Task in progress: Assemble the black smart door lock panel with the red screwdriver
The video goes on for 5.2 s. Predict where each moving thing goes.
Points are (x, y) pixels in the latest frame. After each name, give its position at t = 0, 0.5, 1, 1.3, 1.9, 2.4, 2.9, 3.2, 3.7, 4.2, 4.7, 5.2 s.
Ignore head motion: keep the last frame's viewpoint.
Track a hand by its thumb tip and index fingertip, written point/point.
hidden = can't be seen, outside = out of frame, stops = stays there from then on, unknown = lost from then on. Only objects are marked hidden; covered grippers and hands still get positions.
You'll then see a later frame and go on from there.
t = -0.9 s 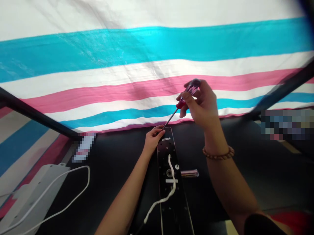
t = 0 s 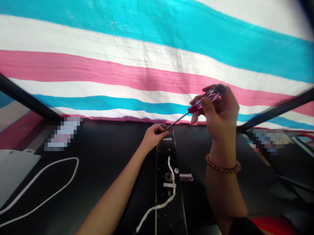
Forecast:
red screwdriver with translucent handle: (194, 108) (191, 110) (184, 111) (185, 112) (190, 116) (199, 111) (215, 106) (213, 109) (213, 112) (222, 107) (212, 109) (207, 109)
left hand: (169, 133)/(163, 134) (167, 133)/(162, 135) (166, 135)/(160, 135) (166, 135)/(161, 136) (168, 135)/(162, 136) (170, 134)/(164, 136) (171, 134)/(167, 137) (171, 135)/(168, 136) (171, 134)/(168, 133) (169, 133)/(168, 127) (168, 130)/(167, 130) (168, 130)/(165, 131)
right hand: (204, 99)/(206, 91) (200, 103)/(201, 93) (193, 104)/(193, 94) (195, 106)/(194, 95) (199, 107)/(202, 97) (208, 106)/(216, 92) (228, 97)/(233, 87) (219, 99)/(230, 91) (211, 110)/(223, 98) (226, 100)/(239, 95) (217, 103)/(223, 100) (205, 108)/(213, 96)

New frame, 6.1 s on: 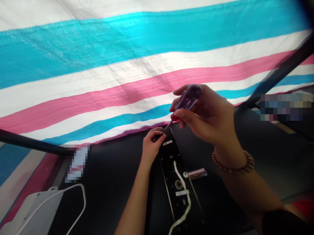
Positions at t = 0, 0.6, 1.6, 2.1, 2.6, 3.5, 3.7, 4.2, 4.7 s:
red screwdriver with translucent handle: (176, 116) (177, 116) (182, 108) (181, 109) (181, 109) (181, 110) (180, 110) stops
right hand: (174, 115)/(176, 95) (179, 114)/(175, 96) (182, 105)/(180, 90) (181, 105)/(179, 90) (180, 106)/(178, 91) (181, 107)/(178, 92) (179, 107)/(178, 92) (178, 110)/(176, 94) (177, 110)/(176, 96)

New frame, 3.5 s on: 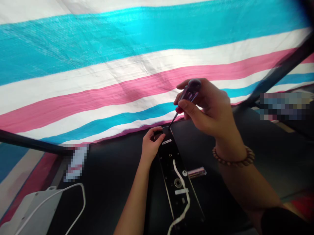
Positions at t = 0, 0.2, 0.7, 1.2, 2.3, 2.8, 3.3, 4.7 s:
red screwdriver with translucent handle: (180, 108) (179, 109) (178, 109) (178, 110) (178, 105) (180, 105) (175, 108) (170, 105)
right hand: (180, 106)/(177, 90) (179, 105)/(177, 90) (177, 108)/(175, 92) (176, 108)/(175, 94) (171, 109)/(174, 85) (173, 105)/(178, 84) (173, 107)/(172, 93) (164, 105)/(164, 92)

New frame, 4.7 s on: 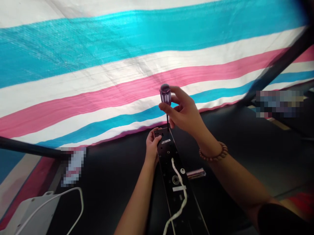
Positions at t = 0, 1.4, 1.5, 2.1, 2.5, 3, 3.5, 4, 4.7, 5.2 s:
red screwdriver with translucent handle: (167, 106) (170, 102) (170, 102) (170, 102) (172, 102) (171, 104) (174, 104) (169, 109) (243, 157) (235, 175)
left hand: (161, 136)/(158, 129) (162, 135)/(158, 129) (162, 136)/(158, 129) (162, 135)/(158, 129) (162, 135)/(158, 128) (162, 136)/(158, 129) (163, 135)/(161, 129) (163, 136)/(161, 129) (161, 138)/(159, 131) (163, 136)/(162, 134)
right hand: (160, 106)/(160, 94) (167, 108)/(166, 104) (167, 109)/(168, 107) (165, 113)/(168, 111) (166, 111)/(170, 108) (168, 113)/(170, 112) (166, 115)/(172, 114) (164, 119)/(167, 117) (230, 153)/(225, 147) (224, 173)/(222, 168)

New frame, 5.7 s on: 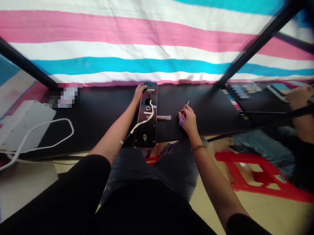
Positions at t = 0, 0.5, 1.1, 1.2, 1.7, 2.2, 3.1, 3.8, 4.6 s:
red screwdriver with translucent handle: (184, 114) (185, 114) (185, 113) (185, 114) (185, 115) (171, 89) (168, 94) stops
left hand: (146, 86)/(146, 85) (147, 86)/(146, 84) (147, 86)/(146, 85) (147, 86)/(146, 85) (147, 85)/(146, 85) (146, 86)/(145, 83) (136, 85)/(135, 84) (115, 116)/(117, 116) (139, 103)/(139, 104)
right hand: (180, 112)/(179, 112) (182, 113)/(181, 112) (182, 113)/(181, 112) (182, 113)/(181, 112) (181, 113)/(181, 113) (166, 87)/(167, 89) (163, 94)/(163, 95) stops

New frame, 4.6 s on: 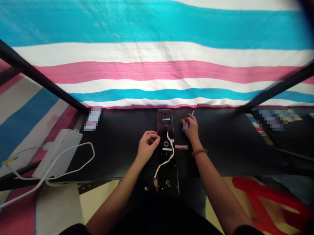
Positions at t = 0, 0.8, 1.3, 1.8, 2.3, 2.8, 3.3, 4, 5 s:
left hand: (159, 139)/(159, 140) (162, 146)/(162, 146) (162, 146)/(163, 145) (162, 145)/(164, 146) (159, 145)/(163, 142) (162, 147)/(164, 144) (162, 146)/(163, 146) stops

